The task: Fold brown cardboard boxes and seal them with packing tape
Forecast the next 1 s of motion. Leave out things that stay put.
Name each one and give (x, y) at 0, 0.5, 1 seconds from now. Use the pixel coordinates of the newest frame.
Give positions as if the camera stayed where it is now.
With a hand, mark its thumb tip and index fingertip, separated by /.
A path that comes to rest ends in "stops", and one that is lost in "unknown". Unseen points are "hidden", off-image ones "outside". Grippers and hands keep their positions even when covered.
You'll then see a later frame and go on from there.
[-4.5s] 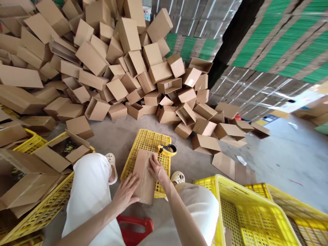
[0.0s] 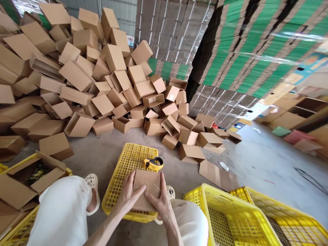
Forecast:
left hand: (142, 184)/(134, 169) (139, 173)/(140, 173) (142, 180)/(138, 171)
right hand: (148, 191)/(162, 172) (154, 181)/(158, 174) (149, 181)/(155, 175)

